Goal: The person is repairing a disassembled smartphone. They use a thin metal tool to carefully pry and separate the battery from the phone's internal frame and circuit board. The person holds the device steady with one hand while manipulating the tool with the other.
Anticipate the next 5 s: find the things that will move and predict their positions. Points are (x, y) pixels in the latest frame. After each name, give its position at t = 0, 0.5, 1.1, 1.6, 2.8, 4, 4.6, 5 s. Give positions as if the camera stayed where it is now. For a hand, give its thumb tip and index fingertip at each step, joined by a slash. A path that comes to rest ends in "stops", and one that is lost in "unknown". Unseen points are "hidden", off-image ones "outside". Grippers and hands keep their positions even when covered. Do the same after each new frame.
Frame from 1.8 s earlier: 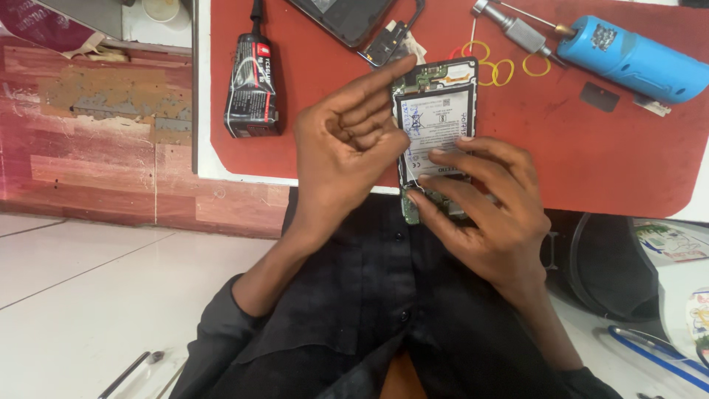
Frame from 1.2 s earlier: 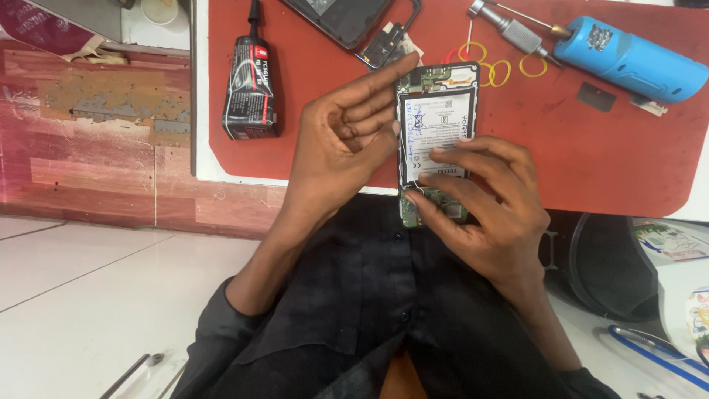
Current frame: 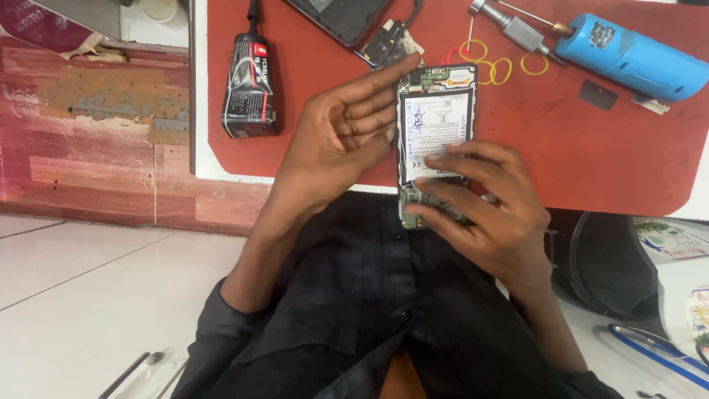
left hand: (391, 141)/(410, 60) (393, 143)/(412, 60) (397, 138)/(412, 60) (398, 139)/(413, 61) (401, 143)/(414, 59) (399, 152)/(412, 61) (393, 156)/(414, 58) (398, 161)/(421, 62)

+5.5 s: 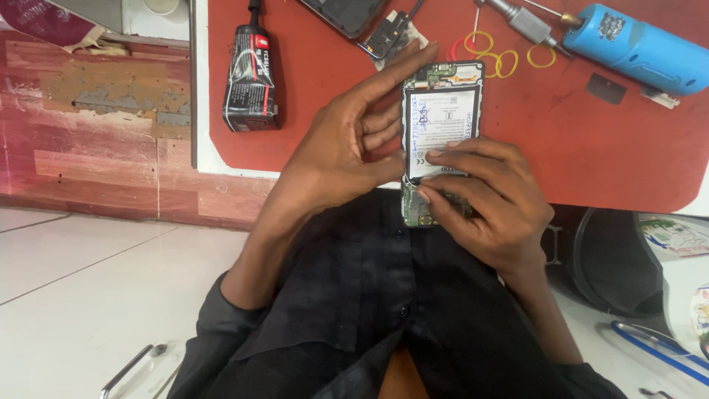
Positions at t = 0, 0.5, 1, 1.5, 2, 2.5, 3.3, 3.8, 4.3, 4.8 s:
opened smartphone with exposed battery: (441, 143) (442, 146) (454, 148) (477, 136) (478, 129) (471, 128) stops
left hand: (402, 165)/(426, 50) (411, 174)/(433, 67) (411, 174)/(441, 76) (421, 164)/(412, 36) (424, 170)/(409, 43) (424, 164)/(409, 38) (424, 175)/(402, 43) (418, 179)/(400, 48) (414, 178)/(397, 42) (417, 180)/(396, 42)
right hand: (420, 187)/(433, 179) (413, 195)/(428, 182) (409, 228)/(430, 186) (415, 226)/(452, 183) (411, 225)/(453, 179) (413, 228)/(448, 196) (414, 234)/(450, 201) (415, 239)/(448, 207) (416, 240)/(439, 212) (415, 238)/(438, 211)

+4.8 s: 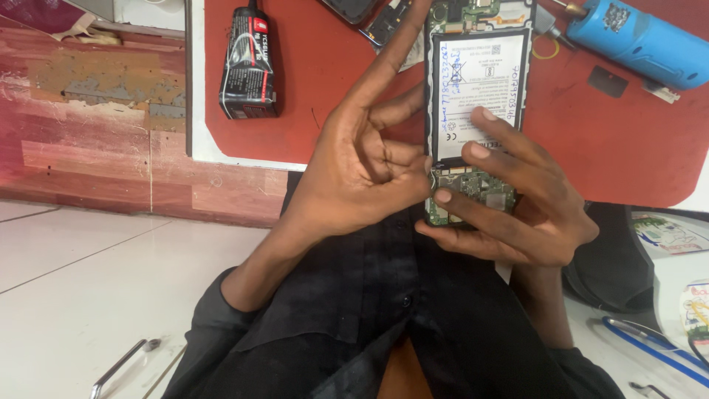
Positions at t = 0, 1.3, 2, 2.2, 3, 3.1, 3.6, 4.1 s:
opened smartphone with exposed battery: (476, 110) (444, 73) (448, 78) stops
left hand: (424, 167)/(405, 22) (421, 138)/(399, 21) (417, 148)/(407, 26) (419, 149)/(409, 33) (415, 149)/(395, 29) (420, 148)/(394, 18) (421, 145)/(392, 16) (421, 140)/(387, 25)
right hand: (419, 227)/(444, 199) (435, 155)/(459, 152) (451, 136)/(473, 138) (454, 145)/(471, 140) (443, 158)/(464, 151) (443, 157)/(467, 149) (446, 155)/(466, 149) (432, 162)/(468, 144)

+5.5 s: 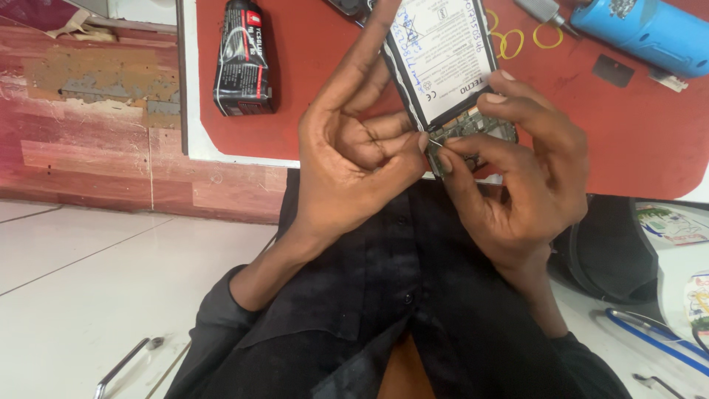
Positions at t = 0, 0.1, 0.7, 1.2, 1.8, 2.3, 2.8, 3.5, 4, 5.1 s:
opened smartphone with exposed battery: (446, 67) (445, 67) (446, 70) (441, 68) (448, 53) (440, 143) (427, 139) (421, 140) (419, 143) (413, 152)
left hand: (418, 134)/(378, 12) (418, 133)/(378, 11) (415, 141)/(379, 9) (411, 125)/(377, 13) (371, 144)/(283, 48) (463, 150)/(443, 21) (458, 143)/(457, 94) (454, 138)/(448, 98) (451, 131)/(442, 102) (439, 119)/(439, 92)
right hand: (429, 149)/(456, 144) (430, 150)/(457, 144) (441, 144)/(465, 136) (431, 150)/(453, 137) (558, 84)/(548, 48) (527, 47)/outside (493, 122)/(516, 40) (471, 120)/(499, 38) (469, 120)/(491, 58) (457, 124)/(476, 72)

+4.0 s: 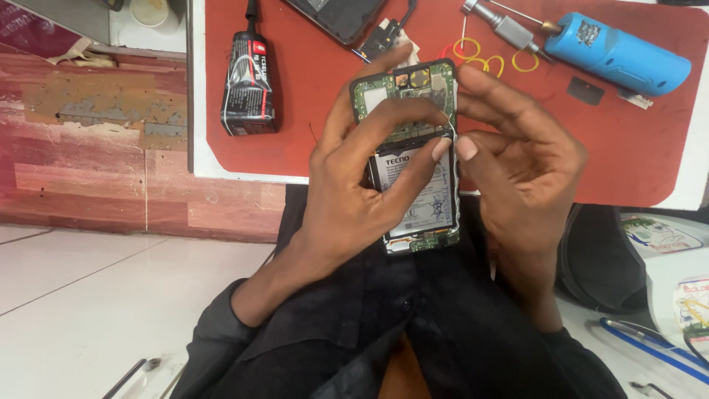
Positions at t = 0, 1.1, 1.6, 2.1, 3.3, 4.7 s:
opened smartphone with exposed battery: (413, 160) (408, 168) (407, 165) (409, 165) (394, 164) (395, 161)
left hand: (443, 149)/(433, 123) (431, 137)/(430, 114) (428, 131)/(432, 110) (428, 132)/(428, 109) (415, 131)/(407, 114) (399, 114)/(406, 106)
right hand: (459, 139)/(477, 82) (448, 142)/(463, 95) (438, 138)/(461, 99) (438, 135)/(457, 101) (422, 139)/(438, 101) (423, 141)/(431, 87)

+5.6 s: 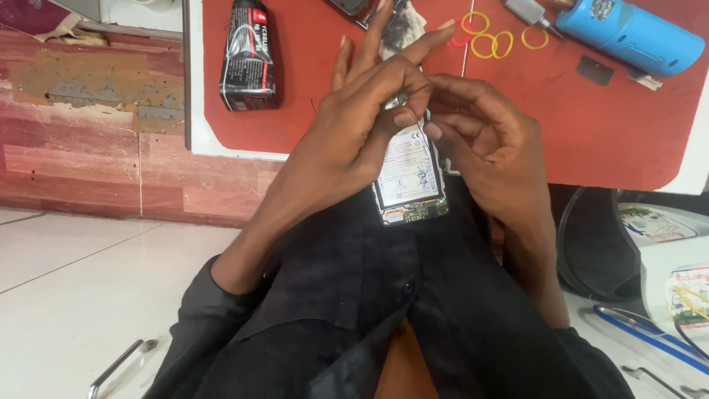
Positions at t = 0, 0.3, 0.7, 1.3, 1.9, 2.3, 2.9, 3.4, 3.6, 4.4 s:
opened smartphone with exposed battery: (401, 142) (400, 142) (398, 139) (397, 138) (405, 134) (444, 83) (386, 39) (401, 54) (403, 58) (407, 61)
left hand: (397, 108)/(399, 115) (410, 124)/(410, 133) (417, 165)/(427, 162) (388, 180)/(407, 192) (379, 175)/(399, 176) (422, 150)/(357, 13) (424, 122)/(383, 40) (433, 129)/(389, 54) (436, 130)/(395, 52) (434, 135)/(395, 50)
right hand: (429, 129)/(432, 80) (431, 129)/(433, 82) (437, 127)/(437, 89) (432, 125)/(433, 84) (440, 120)/(464, 49) (498, 69)/outside (484, 123)/(462, 91) (464, 114)/(460, 91) (458, 116)/(457, 97) (463, 125)/(465, 113)

